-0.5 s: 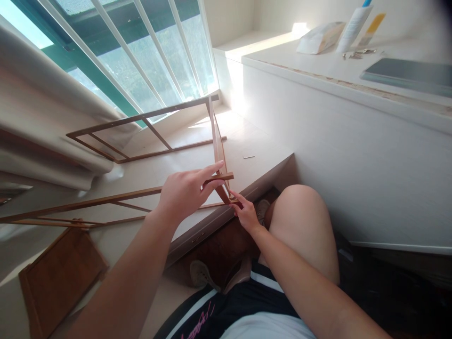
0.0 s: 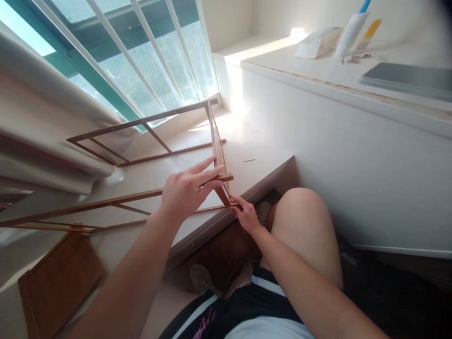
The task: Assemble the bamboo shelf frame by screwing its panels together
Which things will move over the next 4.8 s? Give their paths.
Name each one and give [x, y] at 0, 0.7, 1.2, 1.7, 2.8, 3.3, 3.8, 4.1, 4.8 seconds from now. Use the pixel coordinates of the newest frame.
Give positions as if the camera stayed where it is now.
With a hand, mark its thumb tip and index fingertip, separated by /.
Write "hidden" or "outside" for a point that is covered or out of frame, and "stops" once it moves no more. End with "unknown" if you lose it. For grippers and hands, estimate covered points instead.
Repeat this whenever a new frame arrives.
small metal hex key: [249, 160] [249, 160] [249, 160] [249, 160] hidden hidden [254, 178] [240, 220] [227, 226]
bamboo shelf frame: [126, 209] [121, 211] [118, 213] [110, 216] [107, 222] [106, 223] stops
right hand: [231, 207]/[229, 196] [235, 206]/[230, 196] [235, 204]/[230, 197] [252, 173]/[247, 166] [242, 161]/[245, 160] [248, 162]/[247, 157] [254, 176]/[253, 172] [247, 213]/[248, 211] [233, 225]/[233, 225]

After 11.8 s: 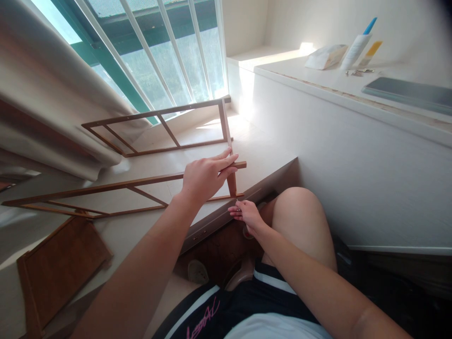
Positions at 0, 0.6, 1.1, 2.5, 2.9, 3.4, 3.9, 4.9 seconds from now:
right hand: [236, 202]/[237, 206] [237, 201]/[236, 203] [235, 201]/[237, 204] [235, 203]/[236, 204] [237, 212]/[242, 215] [236, 209]/[236, 215] [237, 206]/[235, 212] [237, 209]/[239, 215]

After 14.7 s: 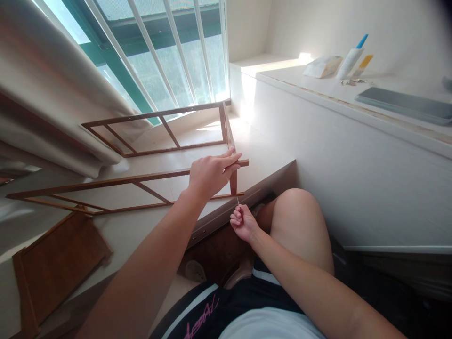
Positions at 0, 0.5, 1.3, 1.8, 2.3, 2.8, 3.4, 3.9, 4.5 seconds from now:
small metal hex key: [238, 202] [228, 215] [293, 184] hidden hidden hidden hidden hidden hidden
bamboo shelf frame: [141, 193] [142, 191] [143, 189] [143, 185] [144, 180] [146, 176] [146, 178] [143, 183] [139, 188]
small metal screw: hidden hidden hidden hidden hidden [341, 81] [351, 70] [276, 135] [237, 167]
left hand: [238, 165]/[241, 155] [237, 164]/[242, 153] [234, 166]/[243, 150] [233, 161]/[242, 155] [236, 156]/[239, 156] [235, 156]/[238, 155] stops
right hand: [237, 205]/[240, 210] [231, 221]/[231, 226] [286, 188]/[278, 199] [346, 139]/[338, 142] [364, 74]/[362, 75] [346, 83]/[346, 82] [355, 69]/[359, 68] [278, 141]/[278, 138] [242, 173]/[238, 174]

